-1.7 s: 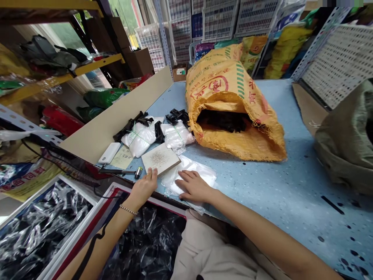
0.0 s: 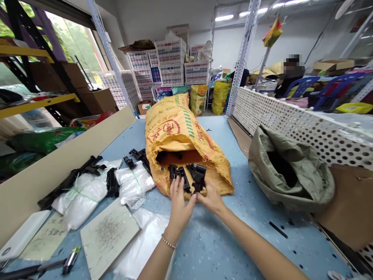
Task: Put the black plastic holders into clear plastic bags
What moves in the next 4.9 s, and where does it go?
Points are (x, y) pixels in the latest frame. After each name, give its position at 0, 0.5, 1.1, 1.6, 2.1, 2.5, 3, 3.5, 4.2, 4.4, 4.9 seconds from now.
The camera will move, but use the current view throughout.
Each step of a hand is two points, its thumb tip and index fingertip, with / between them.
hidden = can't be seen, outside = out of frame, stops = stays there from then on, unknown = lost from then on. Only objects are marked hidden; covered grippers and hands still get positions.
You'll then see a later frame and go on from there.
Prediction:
black plastic holder: (198, 177) (195, 258) (195, 241) (227, 258) (223, 266) stops
black plastic holder: hidden (196, 180) (196, 180) (197, 176) (202, 236) (189, 223) (213, 245) (236, 254) stops
black plastic holder: hidden (184, 180) (184, 180) (184, 180) (184, 180) (184, 180) (184, 178) (194, 238) (181, 237) (183, 238) (217, 244)
black plastic holder: (174, 174) (173, 181) (173, 181) (173, 181) (173, 181) (173, 181) (173, 181) (173, 181) (173, 181) (173, 181) (177, 194)
left hand: (193, 194)/(183, 178) (197, 228)/(190, 206) (195, 218)/(188, 205) (220, 231)/(215, 215) unknown
right hand: (195, 193)/(195, 181) (213, 224)/(209, 218) (204, 259)/(209, 270) (201, 178)/(203, 180) (208, 209)/(207, 202) (203, 245)/(205, 242) (184, 180)/(188, 179) (206, 211)/(206, 212) (196, 253)/(203, 254) (187, 207)/(192, 213) (181, 205)/(185, 195)

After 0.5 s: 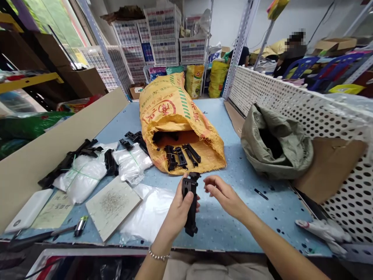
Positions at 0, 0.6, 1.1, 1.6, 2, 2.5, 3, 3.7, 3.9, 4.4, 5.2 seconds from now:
black plastic holder: (190, 204) (190, 198) (218, 213) (214, 209) stops
black plastic holder: (192, 154) (192, 154) (193, 153) (197, 196) (185, 188) (206, 207) (225, 212) stops
black plastic holder: (181, 157) (181, 157) (181, 157) (181, 157) (181, 157) (180, 155) (190, 196) (179, 195) (180, 199) (209, 199) (209, 199)
black plastic holder: (170, 157) (170, 157) (170, 157) (170, 157) (170, 157) (170, 157) (170, 157) (170, 157) (170, 157) (174, 168) (184, 196)
left hand: (193, 192)/(186, 178) (190, 186)/(184, 178) (213, 197)/(209, 186) unknown
right hand: (206, 190)/(203, 187) (198, 217)/(202, 225) (196, 156)/(198, 158) (202, 179)/(202, 174) (198, 206)/(199, 206) (181, 158)/(184, 158) (201, 180)/(200, 182) (191, 213)/(197, 215) (184, 180)/(188, 185) (178, 179)/(181, 171) (191, 219)/(193, 218)

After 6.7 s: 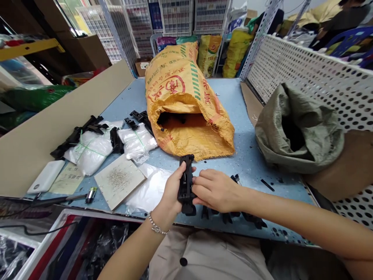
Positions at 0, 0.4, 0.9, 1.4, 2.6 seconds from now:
black plastic holder: (186, 185) (181, 176) (181, 174) (203, 192) hidden
left hand: (185, 161)/(192, 168) (181, 160)/(184, 162) (184, 166)/(179, 163) (197, 181)/(193, 170) (192, 177)/(191, 172)
right hand: (195, 203)/(196, 196) (195, 196)/(196, 196) (189, 170)/(193, 181) (212, 114)/(214, 114) (196, 199)/(198, 195)

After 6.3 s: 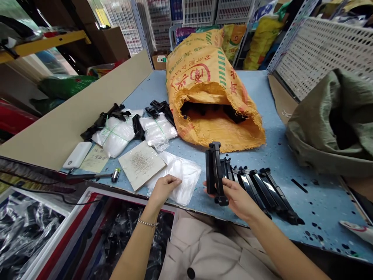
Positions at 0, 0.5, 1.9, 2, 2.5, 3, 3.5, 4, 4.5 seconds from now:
black plastic holder: (231, 173) (231, 173) (227, 184) (220, 186) (208, 173) (194, 172) (205, 170) (198, 182) (193, 189)
black plastic holder: (215, 173) (195, 168) hidden hidden hidden hidden hidden hidden hidden
left hand: (183, 182)/(178, 186) (168, 182)/(168, 183) unknown
right hand: (216, 184)/(209, 183) (194, 178)/(193, 182) (225, 168)/(214, 168) (222, 168)/(213, 170) (215, 181)/(209, 178) (201, 181)/(195, 181) (212, 179)/(206, 179) (205, 194)/(201, 197) (205, 197)/(200, 199)

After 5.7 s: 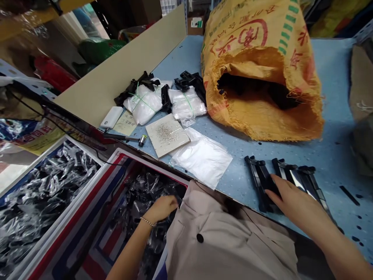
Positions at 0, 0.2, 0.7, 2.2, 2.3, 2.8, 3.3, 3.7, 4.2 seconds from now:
black plastic holder: (261, 184) (248, 175) (253, 164) (244, 166) (235, 164) (240, 157) (239, 187) (235, 178) (226, 192)
clear plastic bag: hidden hidden (211, 160) (210, 169) (209, 170) (207, 167) (211, 171) (210, 171) (200, 183)
left hand: (177, 208)/(178, 210) (211, 179)/(208, 175) (217, 170)/(214, 169) (213, 165)/(206, 166) (213, 164)/(207, 166) (199, 160)/(194, 161) (200, 164)/(207, 152) (196, 167)/(207, 153) (199, 219)/(213, 202)
right hand: (268, 189)/(269, 176) (255, 182)/(255, 172) (254, 173)/(245, 171) (233, 174)/(227, 169) (229, 174)/(224, 170) (231, 167)/(228, 165) (238, 191)/(230, 187) (232, 185)/(224, 184) (228, 198)/(221, 191)

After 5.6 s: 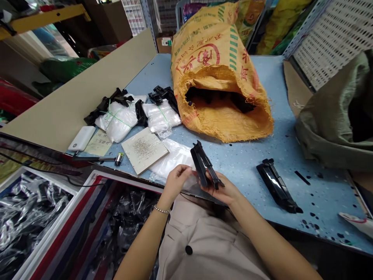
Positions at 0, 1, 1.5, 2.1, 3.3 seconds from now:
black plastic holder: (278, 186) (278, 186) (278, 186) (278, 186) (237, 172)
black plastic holder: (205, 166) (221, 184) (193, 175) hidden hidden
clear plastic bag: (191, 180) (196, 176) (192, 170) hidden hidden
left hand: (191, 170)/(191, 172) (184, 178)/(191, 167) (202, 200)/(209, 180) unknown
right hand: (205, 175)/(204, 175) (221, 191)/(215, 190) (200, 185)/(199, 179) (202, 183)/(193, 168) (236, 179)/(225, 175)

